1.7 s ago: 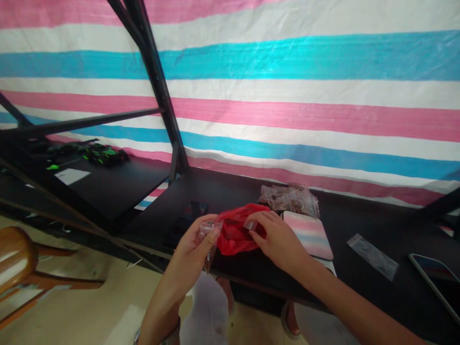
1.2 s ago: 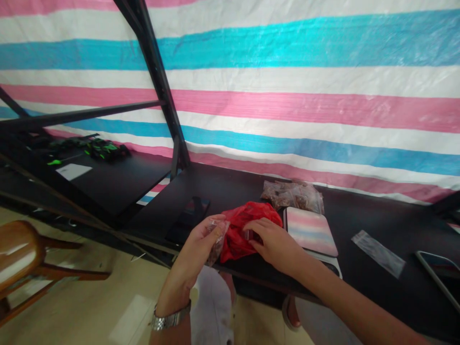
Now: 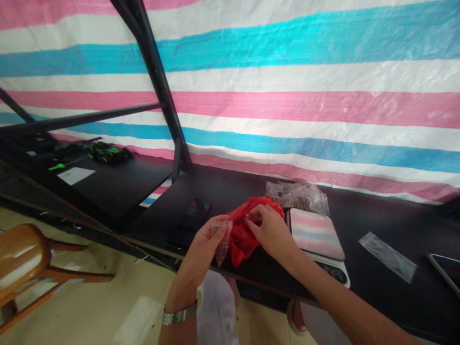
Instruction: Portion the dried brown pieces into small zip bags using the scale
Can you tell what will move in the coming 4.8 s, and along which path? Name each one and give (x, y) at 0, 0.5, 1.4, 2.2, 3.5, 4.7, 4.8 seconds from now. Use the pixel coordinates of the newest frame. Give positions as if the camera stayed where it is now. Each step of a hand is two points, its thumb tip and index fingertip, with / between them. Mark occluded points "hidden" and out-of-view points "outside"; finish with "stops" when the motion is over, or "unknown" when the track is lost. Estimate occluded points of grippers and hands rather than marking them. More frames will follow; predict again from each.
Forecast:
small clear plastic measuring cup: (252, 219) (250, 219) (253, 216) (256, 210) (231, 207) (236, 243) (235, 243)
small clear zip bag of dried brown pieces: (223, 241) (223, 240) (224, 234) (223, 234) (227, 224) (213, 250) (213, 250)
red plastic bag of dried brown pieces: (249, 227) (248, 227) (247, 225) (249, 225) (239, 226) stops
left hand: (231, 221)/(231, 218) (231, 221)/(231, 219) (231, 213)/(230, 214) (231, 217)/(230, 215) (234, 222)/(228, 203) (226, 242)/(226, 239) (225, 241)/(225, 238)
right hand: (248, 221)/(247, 220) (249, 222)/(246, 220) (252, 219)/(249, 216) (258, 208)/(257, 208) (242, 214)/(229, 208) (236, 250)/(230, 242) (235, 251)/(230, 242)

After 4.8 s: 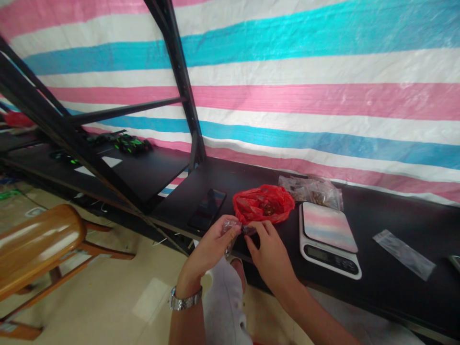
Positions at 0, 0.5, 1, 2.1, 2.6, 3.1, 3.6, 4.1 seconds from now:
small clear plastic measuring cup: (249, 229) (249, 227) (247, 225) (268, 197) (269, 206) (268, 207) (273, 211) (275, 210)
small clear zip bag of dried brown pieces: (231, 233) (228, 232) (230, 231) (257, 216) (255, 231) (255, 226) (258, 225) (250, 224)
left hand: (242, 225)/(241, 223) (240, 220)/(237, 220) (239, 213)/(236, 213) (267, 216)/(257, 189) (273, 228)/(265, 221) (272, 218)/(261, 218) (272, 214)/(263, 215) (261, 207)/(250, 207)
right hand: (249, 236)/(244, 228) (249, 232)/(245, 226) (249, 227)/(250, 224) (278, 207)/(271, 194) (275, 202)/(267, 202) (274, 205)/(266, 203) (276, 216)/(269, 213) (272, 214)/(270, 212)

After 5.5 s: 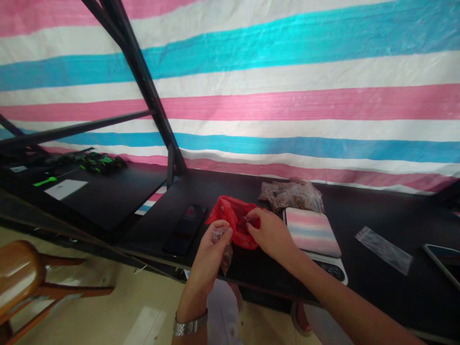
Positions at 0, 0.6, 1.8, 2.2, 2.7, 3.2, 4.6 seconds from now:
small clear plastic measuring cup: (252, 221) (248, 219) (228, 221) (231, 209) (254, 231) (261, 230) (251, 222)
small clear zip bag of dried brown pieces: (224, 246) (222, 244) (221, 239) (218, 238) (235, 262) (235, 253) (207, 241)
red plastic bag of dried brown pieces: (236, 220) (233, 219) (232, 230) stops
left hand: (234, 226)/(228, 226) (231, 223)/(223, 223) (241, 231)/(231, 222) (237, 232)/(226, 224) (253, 261)/(243, 261) (253, 244)/(243, 246) (223, 234)/(215, 230)
right hand: (250, 225)/(247, 220) (247, 221)/(243, 218) (239, 229)/(225, 221) (245, 218)/(231, 208) (257, 232)/(250, 229) (264, 231)/(256, 227) (255, 224)/(253, 219)

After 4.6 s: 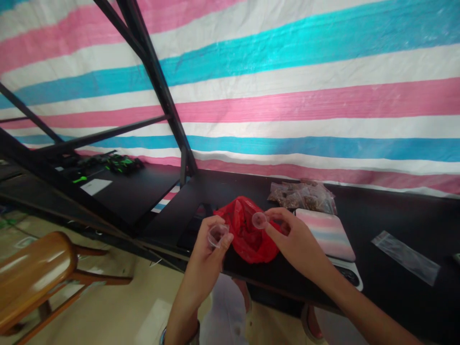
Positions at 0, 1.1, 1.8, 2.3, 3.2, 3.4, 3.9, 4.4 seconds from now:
small clear plastic measuring cup: (259, 220) (249, 216) (252, 216) (256, 213) (261, 219) (261, 218) (260, 220) (252, 222)
small clear zip bag of dried brown pieces: (218, 237) (218, 242) (230, 233) (231, 237) (233, 240) (234, 241) (234, 230) (228, 239)
left hand: (233, 231)/(225, 227) (233, 231)/(224, 232) (240, 213)/(232, 217) (233, 213)/(231, 217) (236, 212)/(233, 216) (235, 215)/(231, 218) (252, 219)/(238, 218) (241, 226)/(234, 221)
right hand: (264, 222)/(262, 218) (252, 220)/(247, 217) (249, 220)/(246, 216) (256, 216)/(254, 213) (256, 221)/(253, 217) stops

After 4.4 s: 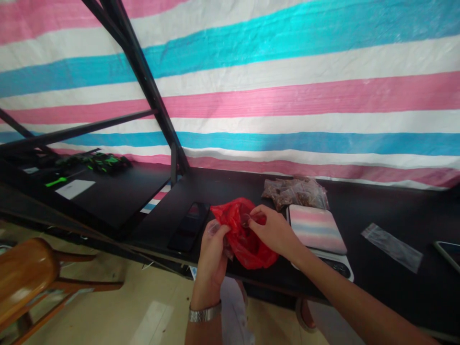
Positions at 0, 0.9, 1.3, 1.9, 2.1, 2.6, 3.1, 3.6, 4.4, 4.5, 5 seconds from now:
small clear plastic measuring cup: (247, 220) (252, 220) (276, 213) (310, 215) (306, 196) (282, 206) (264, 213) stops
small clear zip bag of dried brown pieces: (222, 240) (199, 229) (258, 229) (293, 230) (266, 223) (249, 234) (313, 237) (321, 230) stops
red plastic bag of dried brown pieces: (245, 234) (249, 224) stops
sheet of blue and white sticker labels: (193, 273) (193, 273) (193, 273) (193, 273) (193, 273) (193, 273) (193, 273) (193, 273) (193, 273) (238, 306) (231, 334)
left hand: (234, 225)/(228, 220) (215, 217)/(200, 219) (273, 224)/(268, 215) (319, 226)/(313, 217) (290, 214)/(279, 213) (272, 222)/(261, 222) unknown
right hand: (250, 221)/(249, 218) (258, 219)/(256, 218) (289, 224)/(283, 214) (329, 225)/(316, 209) (319, 212)/(319, 196) (280, 233)/(273, 225) (335, 239)/(324, 238) (375, 206)/(359, 205) (407, 213)/(381, 211) (410, 215)/(381, 212) (379, 216)/(356, 217)

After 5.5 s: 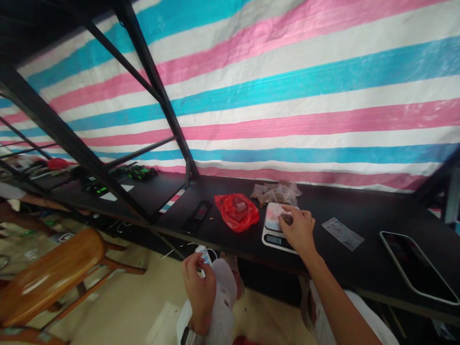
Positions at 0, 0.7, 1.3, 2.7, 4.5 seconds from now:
left hand: (200, 262)/(203, 254) (209, 220)/(213, 222) (211, 218)/(210, 220) (250, 204)/(255, 198) unknown
right hand: (280, 216)/(280, 208) (287, 210)/(287, 209) (290, 212)/(289, 210) (291, 212)/(288, 207) (323, 211)/(319, 212)

